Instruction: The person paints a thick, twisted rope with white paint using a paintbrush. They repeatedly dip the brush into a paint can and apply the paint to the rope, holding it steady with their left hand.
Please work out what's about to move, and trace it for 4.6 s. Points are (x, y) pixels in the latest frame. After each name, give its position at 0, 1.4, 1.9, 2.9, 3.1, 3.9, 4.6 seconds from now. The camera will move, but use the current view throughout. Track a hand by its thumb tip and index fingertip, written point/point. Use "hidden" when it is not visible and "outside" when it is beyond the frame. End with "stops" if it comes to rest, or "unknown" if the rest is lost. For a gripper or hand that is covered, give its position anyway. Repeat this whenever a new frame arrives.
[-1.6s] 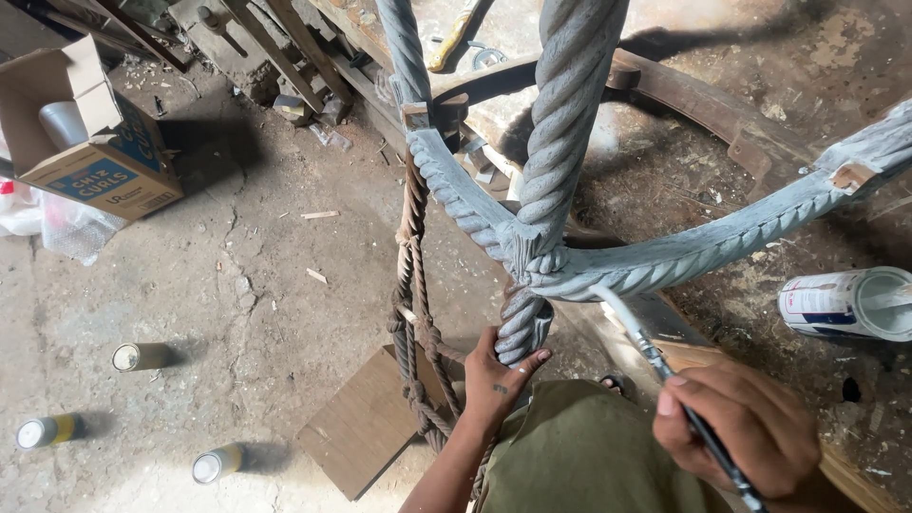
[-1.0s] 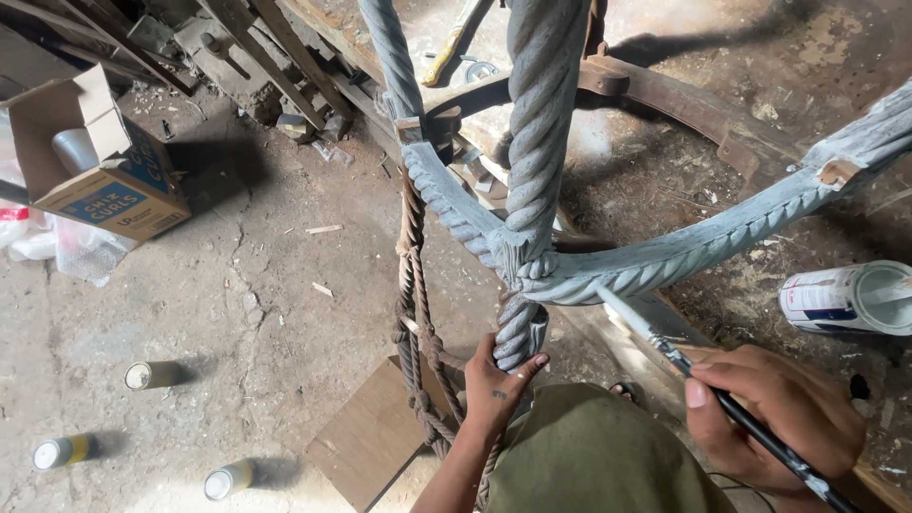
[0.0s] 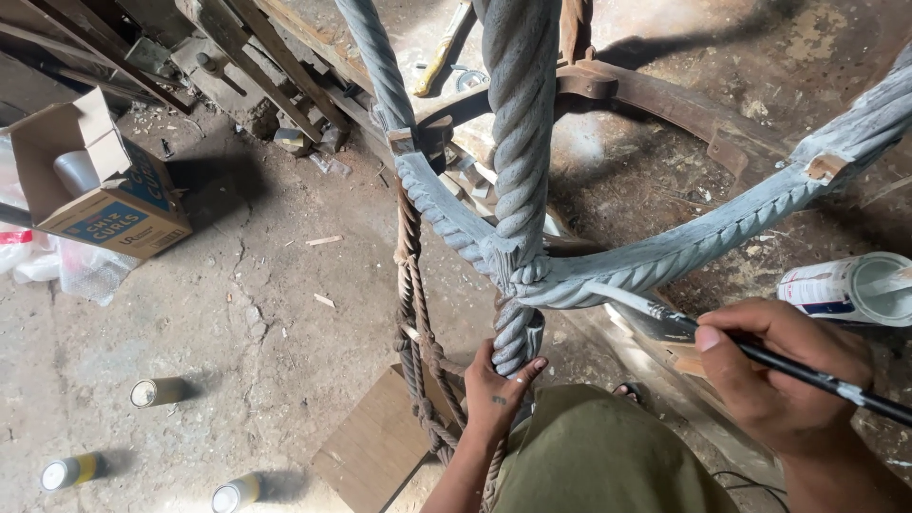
black-handled paintbrush: (741, 349) (747, 347) (726, 380) (754, 378) (672, 401) (673, 405) (623, 397)
right hand: (708, 323)/(710, 318) (727, 332)/(725, 326) (674, 362)/(664, 346) (726, 361)/(719, 356) (662, 398)/(657, 393) (650, 401)/(654, 387) (605, 383)/(606, 385)

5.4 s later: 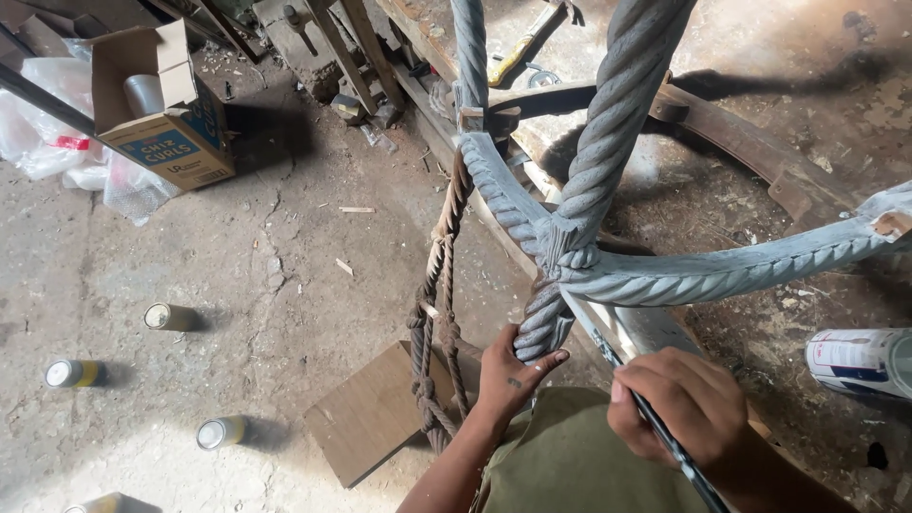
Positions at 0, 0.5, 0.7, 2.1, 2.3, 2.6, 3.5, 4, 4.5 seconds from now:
black-handled paintbrush: (637, 398) (670, 401) (671, 391) hidden outside outside outside outside outside
left hand: (563, 353)/(534, 341) (564, 353)/(533, 345) (563, 354)/(527, 351) (552, 352)/(517, 329) (545, 344)/(496, 317) (573, 348)/(519, 322) (578, 352)/(531, 329) (593, 349)/(543, 326) (597, 360)/(545, 328)
right hand: (625, 376)/(622, 382) (657, 404)/(663, 393) (645, 380)/(651, 373) unknown

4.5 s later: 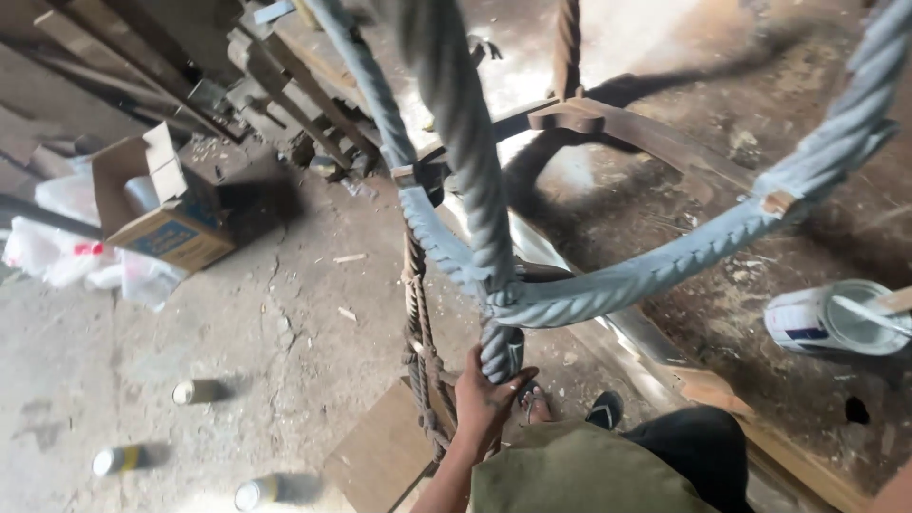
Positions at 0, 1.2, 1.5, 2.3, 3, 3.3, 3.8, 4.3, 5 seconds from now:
black-handled paintbrush: (886, 322) (572, 411) (564, 407) (586, 411) (588, 390) (588, 391) (556, 404) (548, 411) (586, 396)
right hand: outside/(909, 306) (543, 404)/(558, 396) (544, 405)/(557, 396) (569, 408)/(583, 402) (572, 400)/(585, 392) (571, 395)/(581, 388) (542, 408)/(556, 402) (530, 414)/(545, 410) (570, 396)/(582, 393)

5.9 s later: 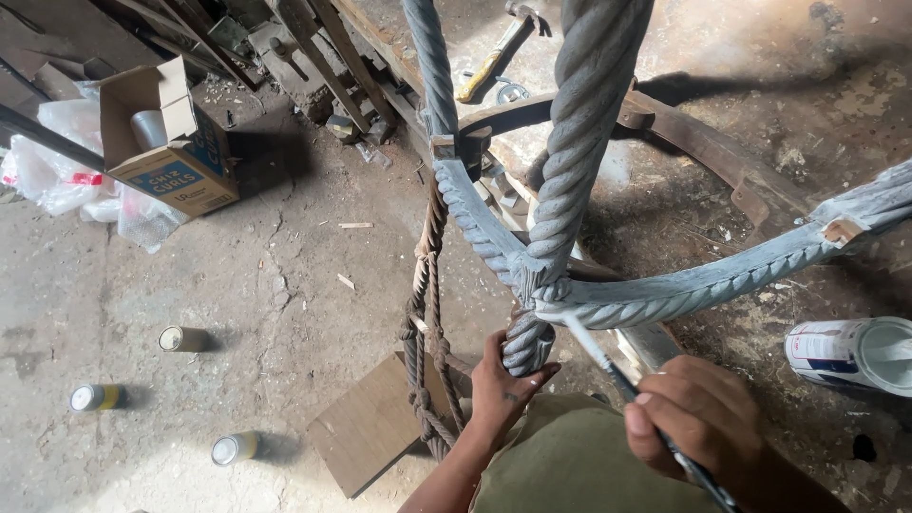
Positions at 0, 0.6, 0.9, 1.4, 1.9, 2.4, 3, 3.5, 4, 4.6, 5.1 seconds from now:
black-handled paintbrush: (641, 408) (723, 396) (605, 403) (662, 402) (726, 383) (726, 370) (666, 404) (652, 406) (662, 415) (717, 406) (700, 425)
right hand: (628, 407)/(642, 408) (678, 370)/(681, 371) (593, 407)/(595, 402) (646, 399)/(650, 392) (692, 364)/(695, 358) (677, 350)/(679, 358) (651, 404)/(648, 397) (646, 408)/(649, 398) (658, 411)/(654, 406) (706, 407)/(705, 398) (691, 413)/(683, 410)

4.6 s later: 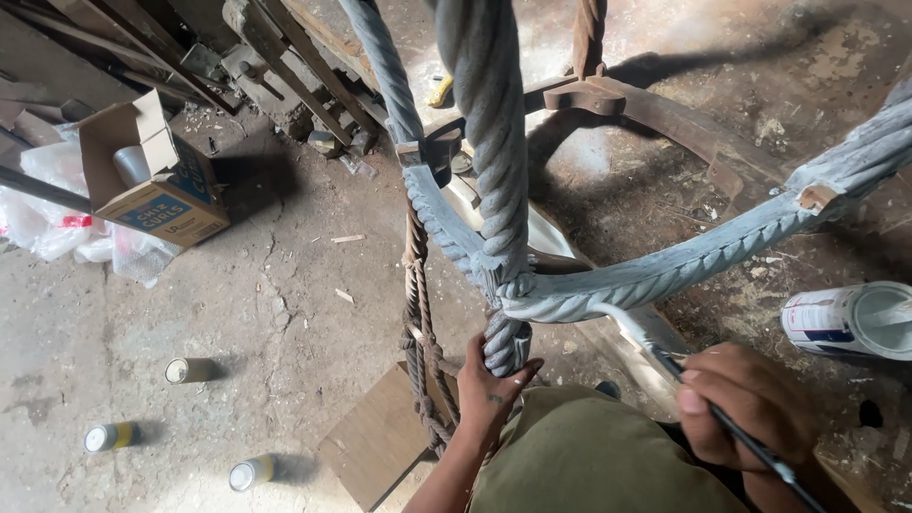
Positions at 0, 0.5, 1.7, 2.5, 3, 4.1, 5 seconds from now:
black-handled paintbrush: (701, 398) (687, 418) (681, 418) (705, 371) (603, 391) (677, 363) (679, 368)
right hand: (690, 400)/(689, 390) (677, 407)/(670, 403) (673, 424)/(673, 409) (668, 355)/(664, 344) (560, 374)/(566, 367) (647, 351)/(648, 342) (636, 344)/(635, 338)

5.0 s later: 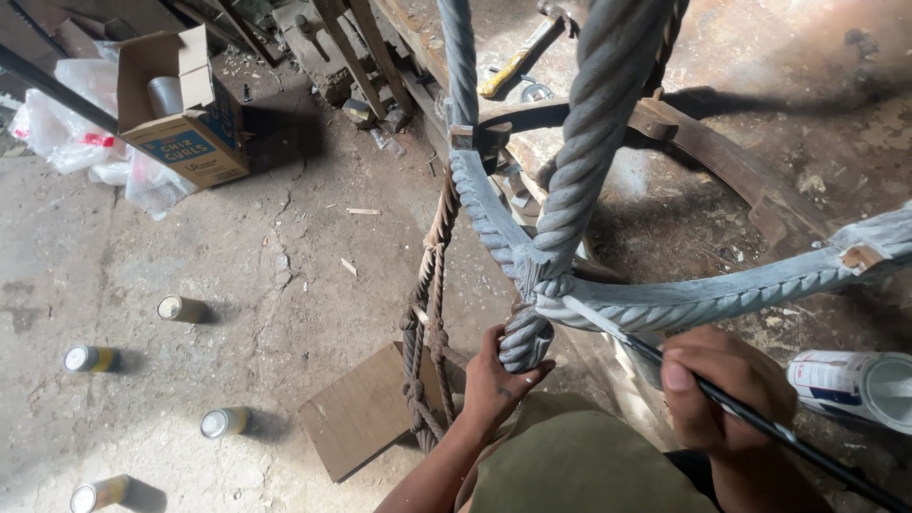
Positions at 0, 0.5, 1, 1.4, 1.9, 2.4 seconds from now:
black-handled paintbrush: (712, 393) (777, 336) (789, 353) (771, 375) (726, 421) outside
left hand: (550, 364)/(509, 330) (550, 364)/(511, 331) (551, 364)/(511, 332) (550, 363)/(511, 332) (549, 364)/(512, 332) (562, 366)/(523, 343)
right hand: (673, 363)/(671, 356) (696, 314)/(686, 321) (719, 328)/(711, 334) (716, 340)/(709, 345) outside outside

